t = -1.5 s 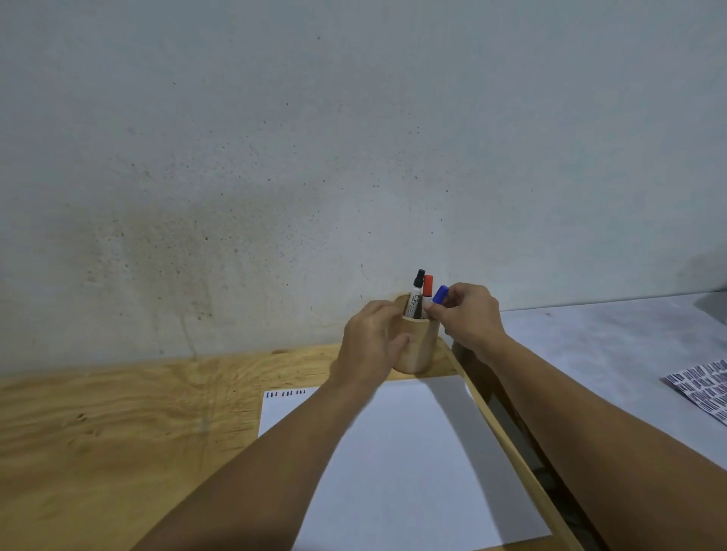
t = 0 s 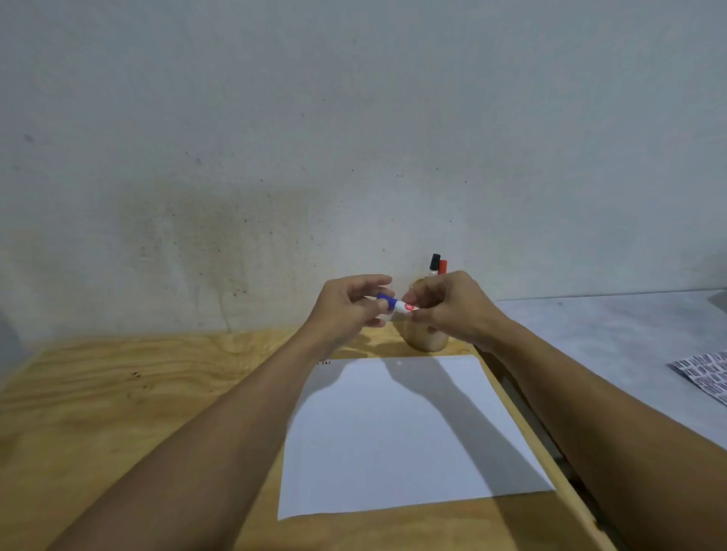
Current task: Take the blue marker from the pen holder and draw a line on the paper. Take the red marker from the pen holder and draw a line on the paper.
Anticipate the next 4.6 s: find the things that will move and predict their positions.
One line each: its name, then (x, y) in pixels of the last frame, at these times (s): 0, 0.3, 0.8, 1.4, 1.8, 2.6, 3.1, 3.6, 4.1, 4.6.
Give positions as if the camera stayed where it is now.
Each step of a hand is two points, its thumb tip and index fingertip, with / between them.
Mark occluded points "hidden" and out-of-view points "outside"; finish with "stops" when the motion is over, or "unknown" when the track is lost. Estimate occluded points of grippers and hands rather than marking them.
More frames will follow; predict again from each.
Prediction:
blue marker: (406, 307) (369, 339) (387, 358) (377, 330) (373, 338) (382, 330) (386, 324) (400, 320) (457, 276) (465, 277)
left hand: (383, 306)/(388, 284) (347, 335)/(354, 330) (284, 343)/(295, 352) (294, 368)/(304, 371) (292, 365)/(301, 371) (290, 359)/(300, 361) (329, 346)/(334, 340) (349, 344)/(352, 337) (400, 317)/(396, 313) (426, 309)/(424, 291)
right hand: (403, 311)/(404, 306) (369, 345)/(376, 337) (377, 342)/(352, 324) (344, 353)/(346, 342) (343, 359)/(350, 355) (350, 341)/(358, 334) (362, 330)/(362, 330) (369, 327)/(373, 326) (447, 273)/(435, 287) (479, 262)/(471, 256)

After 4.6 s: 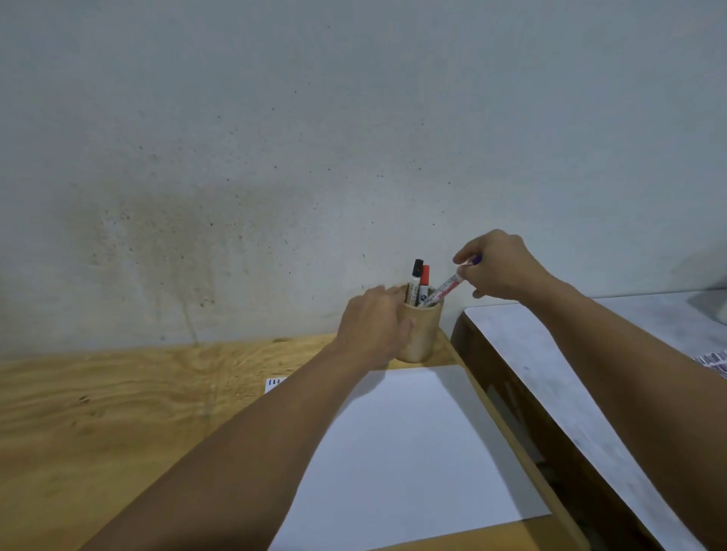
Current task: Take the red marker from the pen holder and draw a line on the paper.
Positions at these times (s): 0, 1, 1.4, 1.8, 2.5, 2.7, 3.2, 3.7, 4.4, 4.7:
blue marker: (449, 284) (432, 288) stops
red marker: (424, 284) (430, 266) (433, 234) (374, 325) (376, 353) (361, 314) (360, 349) (355, 354) (359, 354) (363, 351)
red marker cap: (425, 275) (437, 241) (413, 216) (352, 320) (268, 363) (245, 375) hidden hidden (251, 367) (263, 354)
left hand: (409, 319)/(407, 299) (413, 303)/(406, 297) (393, 289)/(381, 269) (349, 329)/(356, 312) (261, 352)/(275, 356) (248, 372)/(263, 369) (287, 405)/(288, 388) (288, 404)/(287, 387) (244, 374)/(256, 363) (270, 364)/(274, 343)
right hand: (463, 268)/(455, 262) (429, 255)/(433, 254) (425, 225)/(418, 213) (368, 323)/(373, 338) (361, 324)/(342, 325) (343, 338)/(333, 316) (327, 366)/(332, 366) (323, 368)/(327, 368) (328, 366)/(330, 370) (332, 364)/(334, 368)

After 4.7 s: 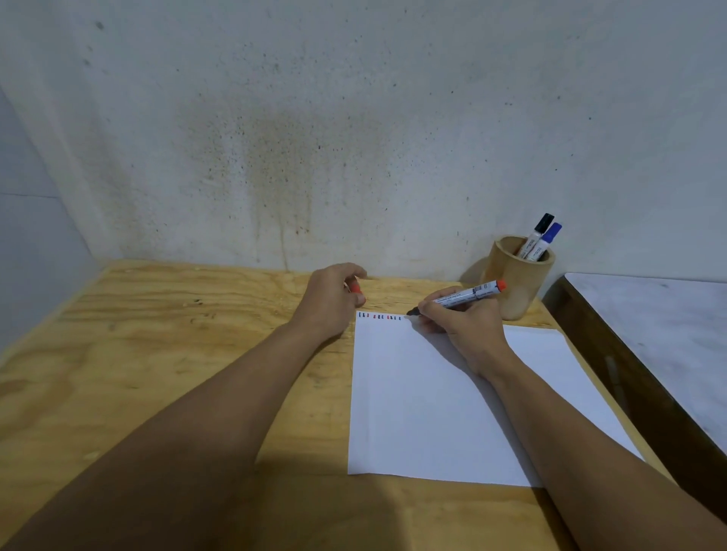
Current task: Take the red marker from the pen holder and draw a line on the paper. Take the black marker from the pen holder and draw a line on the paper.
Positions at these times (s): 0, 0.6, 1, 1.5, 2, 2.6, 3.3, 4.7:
red marker: (460, 296) (454, 299) (452, 300) (453, 302) (467, 295) (467, 262) (510, 245) (551, 232)
red marker cap: (354, 286) (363, 296) (363, 296) (363, 296) (365, 292) (394, 274) (446, 259) (567, 205)
left hand: (360, 296)/(365, 278) (377, 337)/(343, 312) (377, 337)/(345, 302) (378, 337)/(346, 304) (376, 300)/(354, 276) (388, 277)/(390, 273) (437, 264)/(437, 264) (494, 272)/(512, 254)
right hand: (424, 305)/(426, 309) (419, 309)/(421, 312) (418, 308)/(421, 312) (415, 309)/(419, 313) (429, 295)/(438, 298) (436, 261)/(441, 263) (465, 245)/(462, 255) (558, 217)/(552, 217)

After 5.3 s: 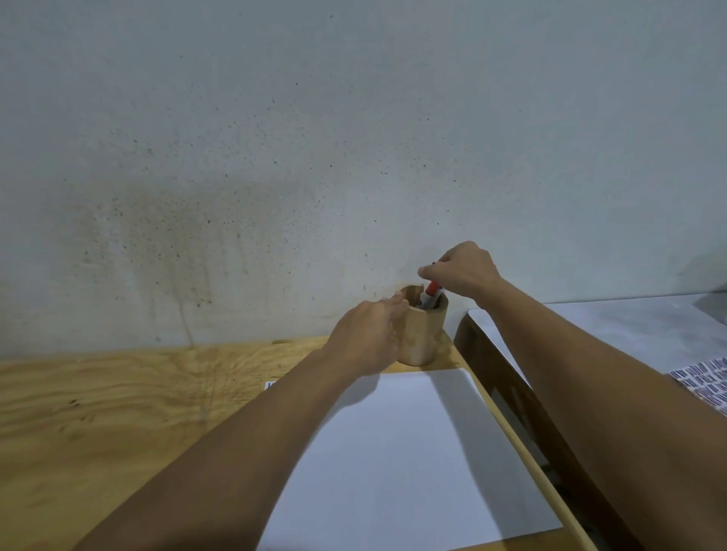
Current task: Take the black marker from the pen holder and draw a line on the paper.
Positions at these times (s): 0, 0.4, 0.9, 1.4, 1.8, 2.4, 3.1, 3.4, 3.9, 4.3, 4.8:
black marker: (429, 257) (431, 237) (380, 290) (375, 349) (362, 340) (362, 352) (362, 354) (362, 353) (363, 334) (365, 326) (378, 319)
left hand: (392, 330)/(409, 303) (402, 338)/(413, 302) (342, 290)/(344, 260) (266, 328)/(274, 333) (259, 385)/(271, 378) (276, 394)/(291, 391) (277, 393)/(291, 389) (277, 393)/(291, 390) (273, 380)/(275, 366) (292, 365)/(297, 355) (318, 350)/(320, 342)
right hand: (422, 270)/(438, 278) (447, 199)/(444, 199) (373, 289)/(373, 266) (354, 323)/(338, 331) (339, 343)/(332, 317) (334, 374)/(340, 369) (331, 376)/(338, 374) (332, 378)/(337, 376) (335, 342)/(335, 346) (332, 334)/(338, 332) (340, 330)/(346, 332)

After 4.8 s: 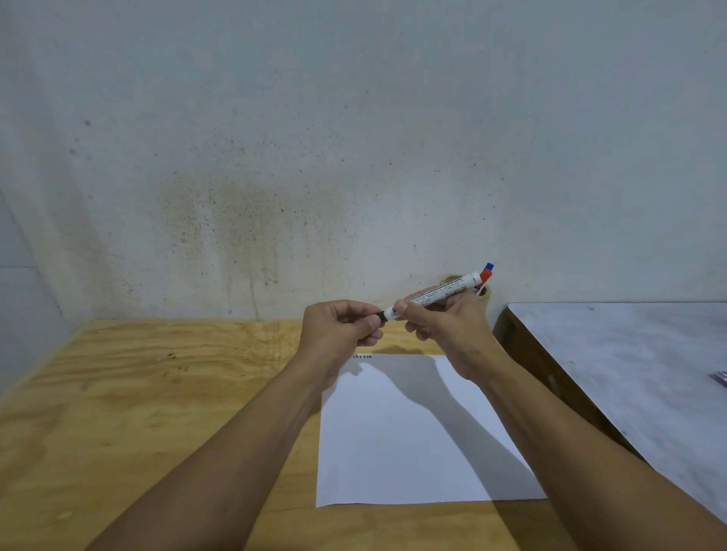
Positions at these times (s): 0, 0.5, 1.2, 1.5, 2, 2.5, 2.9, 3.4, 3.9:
blue marker: (488, 268) (488, 268) (488, 268) (486, 272) (482, 279) (478, 286) (482, 280) stops
black marker: (433, 295) (492, 260) (479, 266) (469, 282) (467, 273) stops
left hand: (376, 322)/(378, 315) (426, 321)/(418, 308) (442, 322)/(458, 297) (436, 326)/(453, 294) (437, 326)/(453, 296) (437, 336)/(455, 295) (426, 355)/(415, 306) (359, 402)/(330, 353) (343, 444)/(312, 375)
right hand: (398, 304)/(403, 307) (482, 265)/(472, 284) (477, 243)/(488, 232) (463, 258)/(470, 264) (472, 275)/(485, 263) (484, 265)/(479, 257) (478, 299)/(476, 296) (447, 399)/(463, 358) (444, 425)/(457, 382)

